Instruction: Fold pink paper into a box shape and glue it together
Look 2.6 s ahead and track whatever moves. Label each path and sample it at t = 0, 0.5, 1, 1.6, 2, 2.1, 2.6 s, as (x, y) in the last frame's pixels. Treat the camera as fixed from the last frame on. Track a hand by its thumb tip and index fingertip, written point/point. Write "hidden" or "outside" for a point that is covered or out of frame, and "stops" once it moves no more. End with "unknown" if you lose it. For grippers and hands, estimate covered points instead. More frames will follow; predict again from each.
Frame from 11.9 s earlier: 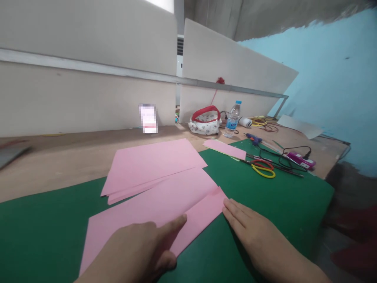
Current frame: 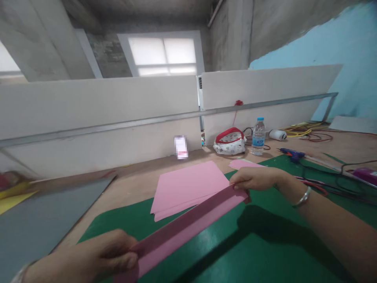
pink paper sheet folded into a strip: (190, 226) (200, 216) (205, 217) (208, 214) (201, 221) (197, 227) (198, 219)
right hand: (234, 191)/(246, 198) (233, 196)/(235, 193) (223, 198)/(219, 201) (254, 203)/(246, 202) (234, 218)/(220, 209) (237, 217)/(221, 209) (239, 221)/(229, 219)

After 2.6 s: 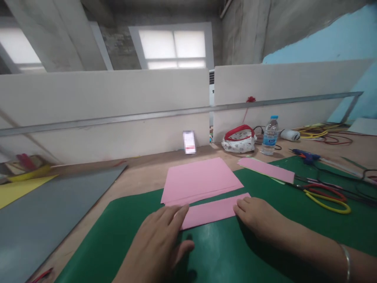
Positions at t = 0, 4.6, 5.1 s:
pink paper sheet folded into a strip: (207, 212) (263, 167) (263, 167)
pink paper sheet: (199, 178) (204, 194) (205, 205)
left hand: (182, 242)/(185, 215) (183, 186)/(181, 198) (186, 191)/(182, 200)
right hand: (248, 218)/(237, 215) (229, 189)/(229, 193) (236, 205)/(227, 200)

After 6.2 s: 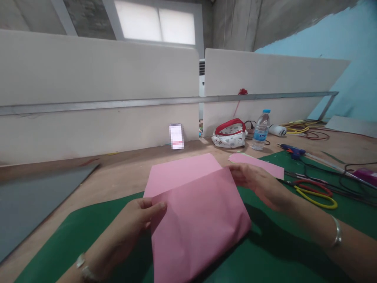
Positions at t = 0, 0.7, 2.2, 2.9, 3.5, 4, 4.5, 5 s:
pink paper sheet: (199, 222) (209, 230) (214, 239) (202, 204) (211, 223) (201, 249) (203, 250) (203, 252)
left hand: (173, 202)/(163, 217) (180, 212)/(178, 198) (182, 226)/(170, 243) unknown
right hand: (239, 167)/(223, 171) (224, 189)/(219, 179) (237, 198)/(237, 202) (247, 188)/(241, 194) (249, 190)/(246, 195) (221, 211)/(222, 214) (220, 208)/(222, 209) (222, 200)/(220, 205)

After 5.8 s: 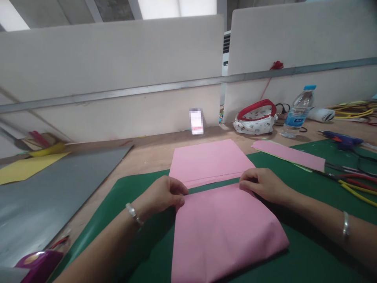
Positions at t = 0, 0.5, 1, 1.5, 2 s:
pink paper sheet: (224, 230) (224, 230) (220, 229) (226, 225) (232, 225)
left hand: (189, 198)/(188, 197) (188, 199)/(187, 196) (185, 199)/(191, 199) (218, 191)/(211, 199) (236, 215)/(246, 200)
right hand: (242, 184)/(242, 189) (241, 184)/(243, 190) (240, 184)/(243, 188) (241, 184)/(243, 187) (247, 175)/(245, 169)

